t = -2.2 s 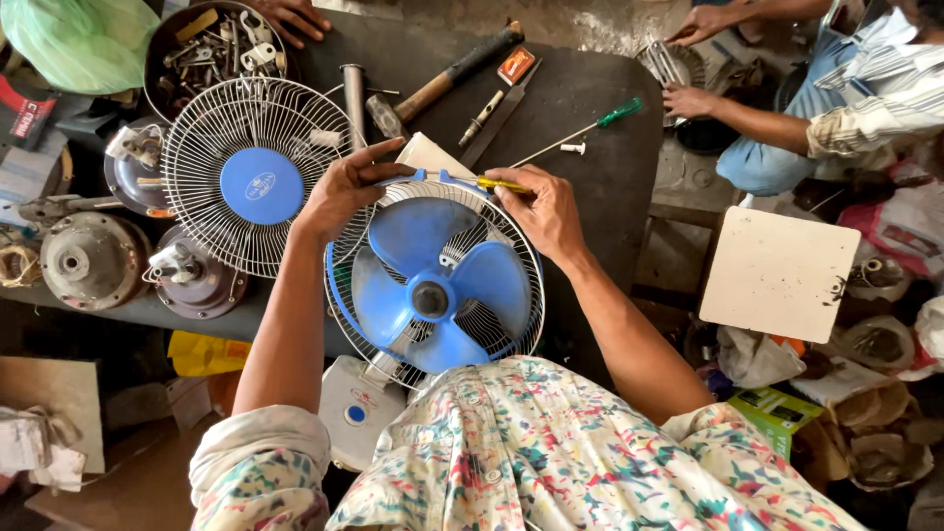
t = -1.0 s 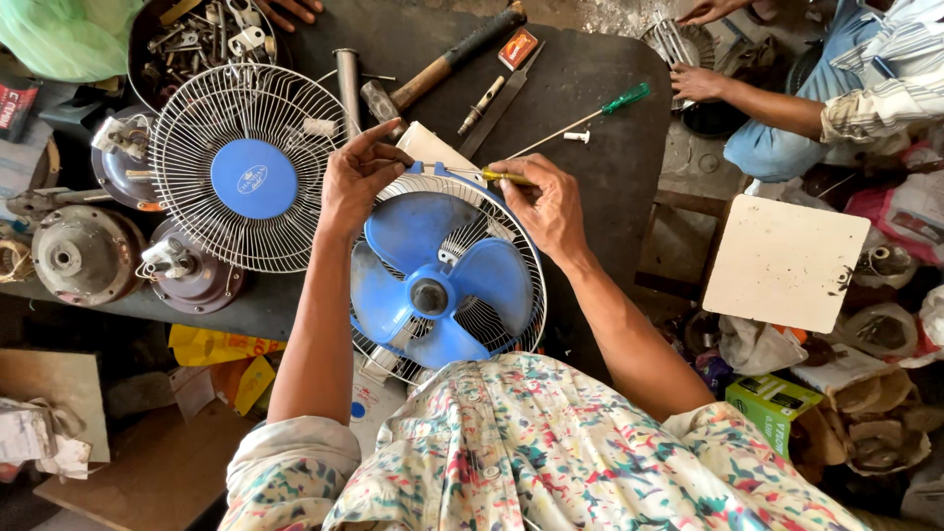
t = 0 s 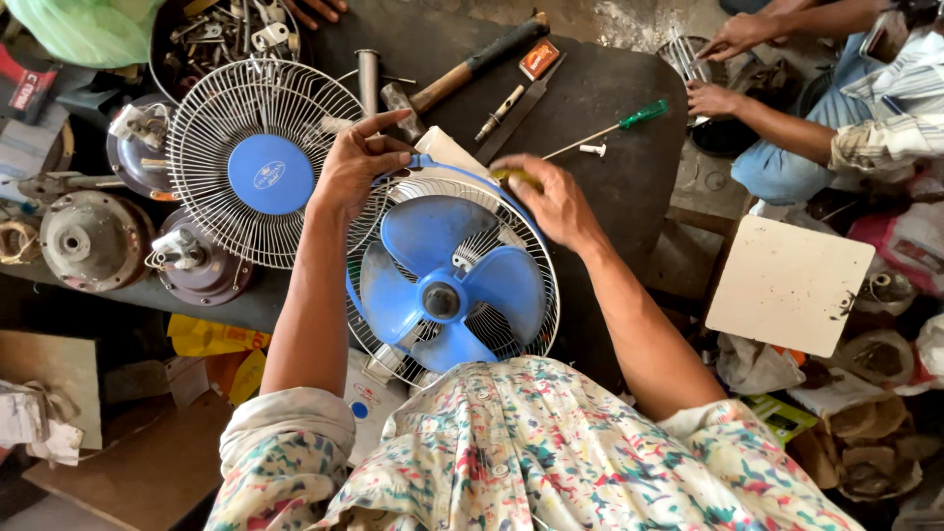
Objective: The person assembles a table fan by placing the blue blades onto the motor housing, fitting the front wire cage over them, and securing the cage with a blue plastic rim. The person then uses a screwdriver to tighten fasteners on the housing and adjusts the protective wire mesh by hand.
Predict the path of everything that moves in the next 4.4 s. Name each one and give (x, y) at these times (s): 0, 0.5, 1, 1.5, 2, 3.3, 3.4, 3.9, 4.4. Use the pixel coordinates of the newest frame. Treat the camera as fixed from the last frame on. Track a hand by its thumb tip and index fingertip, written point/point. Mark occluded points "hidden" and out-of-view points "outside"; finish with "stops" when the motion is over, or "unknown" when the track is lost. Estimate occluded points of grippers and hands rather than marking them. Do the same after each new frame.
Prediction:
yellow-handled screwdriver: (509, 174) (510, 180) (475, 198) (431, 164) (423, 167) stops
left hand: (407, 160)/(407, 115) (387, 166)/(386, 120) (376, 161)/(373, 112) stops
right hand: (513, 176)/(497, 162) (503, 203)/(499, 175) (464, 217)/(458, 187) (434, 170)/(432, 153) (425, 173)/(421, 155) (410, 177)/(413, 155) (409, 164)/(416, 153) (413, 172)/(417, 150) (412, 155)/(427, 153)

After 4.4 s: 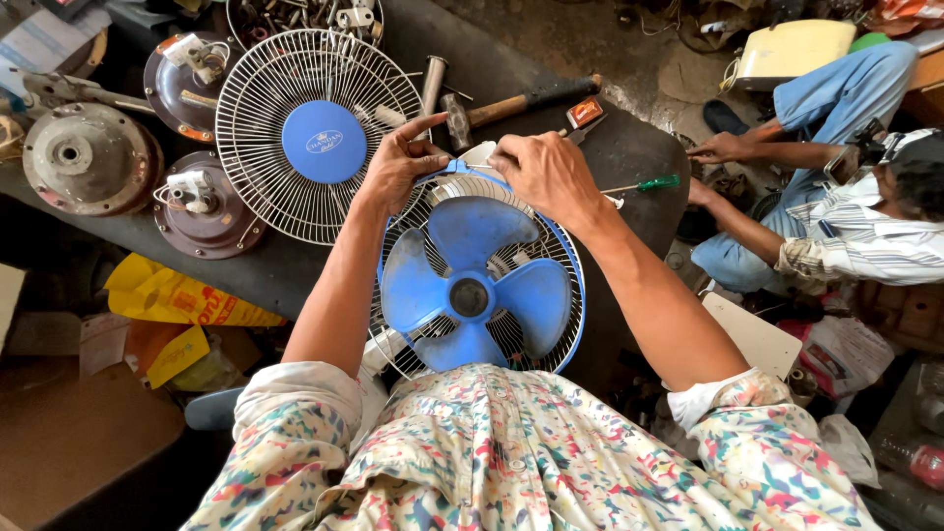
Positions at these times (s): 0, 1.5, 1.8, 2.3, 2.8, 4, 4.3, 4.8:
yellow-handled screwdriver: (494, 167) (486, 177) (488, 177) (502, 170) (508, 173) (508, 163) (516, 161) (519, 161)
left hand: (446, 158)/(446, 115) (440, 170)/(439, 126) (441, 168)/(440, 125) (445, 163)/(445, 122) (448, 169)/(450, 125) (450, 168)/(456, 127) stops
right hand: (491, 159)/(503, 161) (484, 170)/(494, 164) (489, 169)/(493, 164) (492, 180)/(498, 164) (494, 181)/(503, 162) (505, 175)/(504, 159) stops

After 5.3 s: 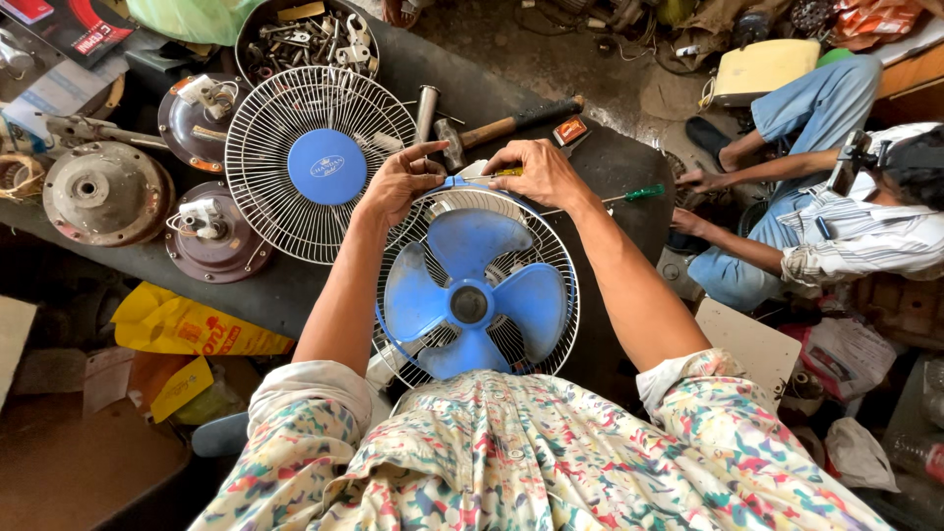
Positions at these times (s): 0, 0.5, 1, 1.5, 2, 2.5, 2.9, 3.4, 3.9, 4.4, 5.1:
yellow-handled screwdriver: (501, 173) (503, 164) (543, 201) (555, 213) (578, 214) (594, 276) (589, 319) (582, 328) (583, 330) (581, 321) (568, 236)
table fan with blue blades: (469, 304) (469, 304) (472, 295) (473, 293) (475, 291) (474, 293) (475, 290) (477, 286) (480, 284) (476, 286) (474, 292)
left hand: (442, 177)/(447, 144) (434, 178)/(435, 140) (418, 202)/(414, 155) (414, 196)/(410, 157) (387, 227)/(382, 190) (373, 271)/(368, 246) (379, 304)/(381, 277) (380, 302)/(382, 273) (393, 311)/(390, 275) (390, 312)/(387, 273) (389, 317)/(388, 278)
right hand: (491, 187)/(489, 170) (499, 170)/(496, 154) (526, 208)/(534, 206) (545, 217)/(538, 218) (559, 215)/(575, 218) (568, 278)/(587, 259) (562, 318)/(584, 289) (555, 332)/(585, 298) (556, 330)/(585, 301) (557, 316)/(582, 299) (551, 239)/(566, 232)

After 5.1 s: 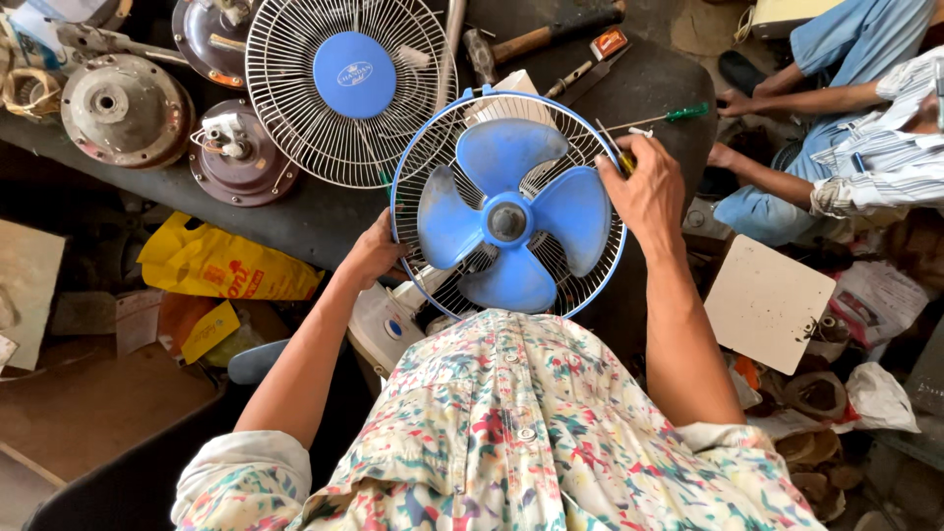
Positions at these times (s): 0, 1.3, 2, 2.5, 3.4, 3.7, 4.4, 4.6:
yellow-handled screwdriver: (619, 155) (612, 142) (611, 140) (607, 88) (540, 74) (543, 75) (548, 71) (537, 82)
left hand: (411, 250)/(409, 207) (457, 114)/(457, 100) (487, 104)/(486, 37) (491, 107)/(486, 32) (488, 107)/(488, 32) (488, 109)/(490, 31) stops
right hand: (599, 158)/(617, 150) (596, 147)/(612, 140) (597, 144)/(612, 137) (609, 88)/(601, 70) (536, 79)/(540, 64) (538, 83)/(541, 66) (531, 74)/(538, 66) (529, 76)/(545, 75)

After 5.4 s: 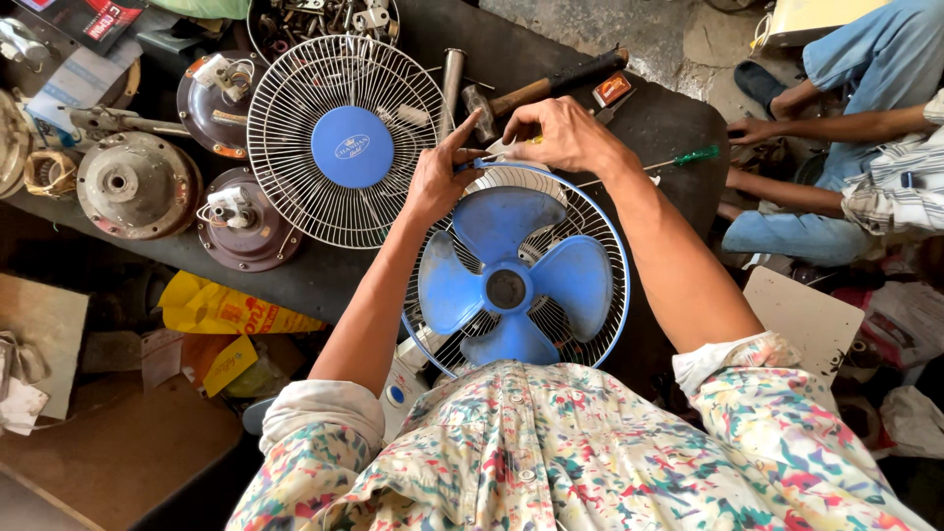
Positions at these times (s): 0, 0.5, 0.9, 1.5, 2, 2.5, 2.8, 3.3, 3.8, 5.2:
blue plastic rim ring: (515, 274) (515, 274) (515, 273) (514, 274) (525, 281) (528, 278) (529, 278) (531, 285) (525, 276) (529, 273)
left hand: (481, 176)/(475, 103) (482, 176)/(474, 103) (481, 175)/(473, 102) (480, 177)/(470, 105) (484, 173)/(478, 110) (491, 185)/(483, 120) (491, 186)/(481, 124) (489, 181)/(486, 124) (495, 175)/(484, 110) (496, 174)/(485, 109)
right hand: (509, 154)/(510, 139) (511, 147)/(512, 145) (506, 145)/(511, 139) (502, 147)/(507, 142) (513, 158)/(509, 138) (514, 160)/(520, 154) (514, 160)/(519, 156) (518, 161)/(515, 147) stops

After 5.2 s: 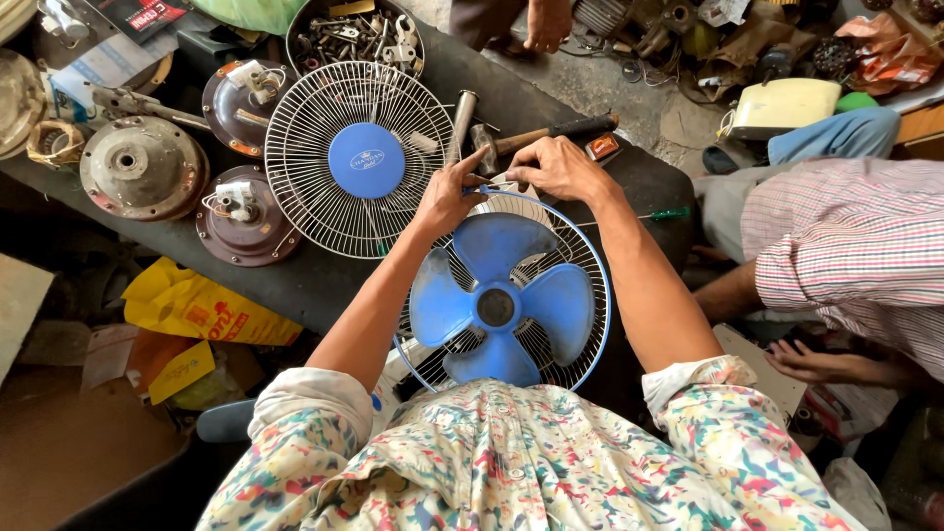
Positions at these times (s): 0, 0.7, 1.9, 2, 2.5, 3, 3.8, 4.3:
yellow-handled screwdriver: (513, 174) (514, 175) (551, 203) (549, 203) (544, 203) (598, 217) (607, 253) (602, 255)
left hand: (485, 200)/(484, 140) (486, 198)/(486, 137) (484, 200)/(490, 138) (484, 199)/(489, 136) (483, 196)/(487, 139) (460, 210)/(460, 153) (402, 243)/(400, 222) (400, 243)/(398, 226)
right hand: (510, 181)/(512, 175) (511, 178)/(517, 175) (534, 208)/(539, 195) (534, 208)/(537, 195) (538, 209)/(519, 186) (585, 216)/(579, 198) (588, 257)/(591, 232) (584, 260)/(587, 235)

